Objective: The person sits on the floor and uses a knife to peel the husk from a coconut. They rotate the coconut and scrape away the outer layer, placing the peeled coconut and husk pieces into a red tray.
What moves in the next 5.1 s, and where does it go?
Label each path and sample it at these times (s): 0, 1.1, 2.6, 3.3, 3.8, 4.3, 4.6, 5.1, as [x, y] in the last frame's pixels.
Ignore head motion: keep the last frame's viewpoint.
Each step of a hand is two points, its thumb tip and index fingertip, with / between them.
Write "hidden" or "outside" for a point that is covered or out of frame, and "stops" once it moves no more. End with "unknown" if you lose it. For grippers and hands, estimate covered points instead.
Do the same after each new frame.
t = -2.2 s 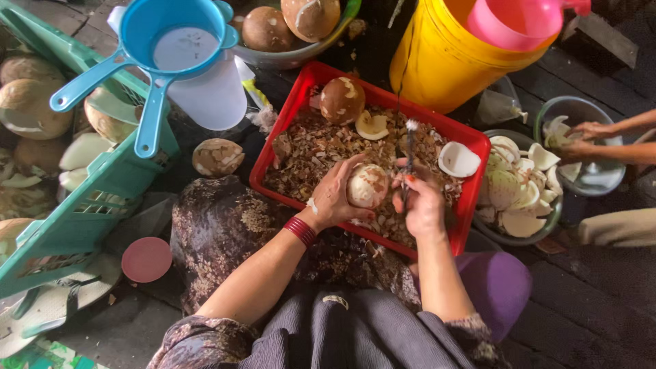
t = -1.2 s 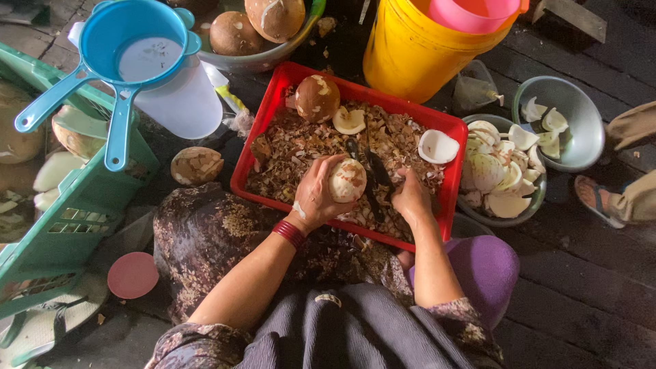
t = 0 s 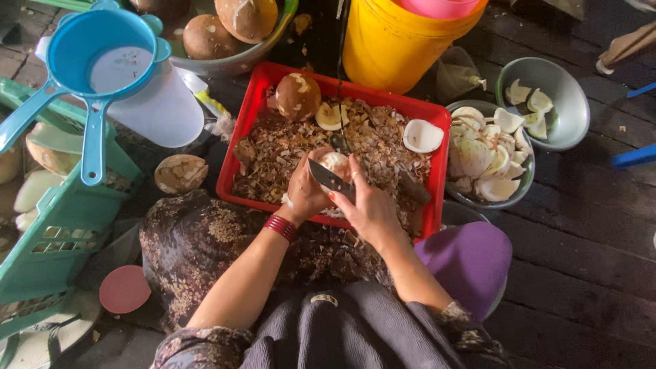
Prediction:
knife with wooden handle: [342, 187] [357, 170] [360, 178] [359, 171] [371, 201] [349, 188] [348, 193] [352, 163]
left hand: [349, 188]/[330, 147] [348, 192]/[329, 147] [355, 199]/[333, 144] [355, 195]/[337, 146] [348, 200]/[343, 151] [349, 200]/[332, 144] stops
right hand: [335, 194]/[356, 158] [360, 169]/[367, 155] [352, 181]/[363, 162] [360, 171]/[359, 158] [374, 157]/[361, 155] [346, 184]/[362, 158] [341, 195]/[361, 158] [348, 160]/[350, 153]

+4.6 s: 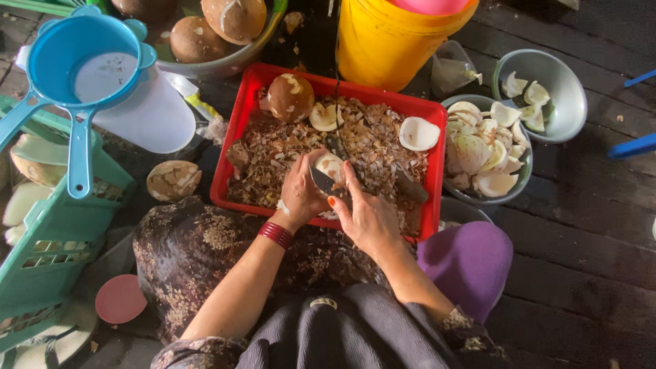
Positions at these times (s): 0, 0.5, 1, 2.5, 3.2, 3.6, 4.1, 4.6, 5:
knife with wooden handle: [339, 195] [343, 164] [331, 196] [335, 183] [341, 188] [341, 189] [343, 172] [341, 165] [348, 167]
right hand: [332, 197]/[351, 159] [338, 161]/[341, 153] [325, 201]/[350, 160] [330, 188]/[350, 155] [334, 191]/[351, 159] [334, 191]/[351, 154] [342, 175]/[351, 155] [336, 168]/[349, 146] [343, 161]/[349, 142]

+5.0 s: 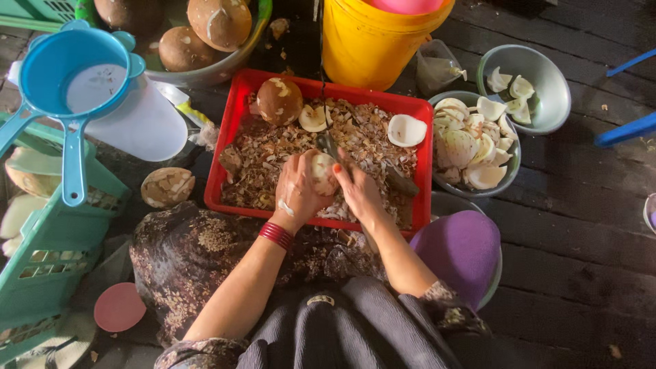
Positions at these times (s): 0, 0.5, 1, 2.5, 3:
knife with wooden handle: [341, 171] [347, 197] [328, 188] [329, 187] [329, 196]
right hand: [335, 166]/[342, 147] [343, 173]/[338, 171] [325, 197]/[337, 163] [325, 190]/[342, 162] [321, 202]/[341, 168]

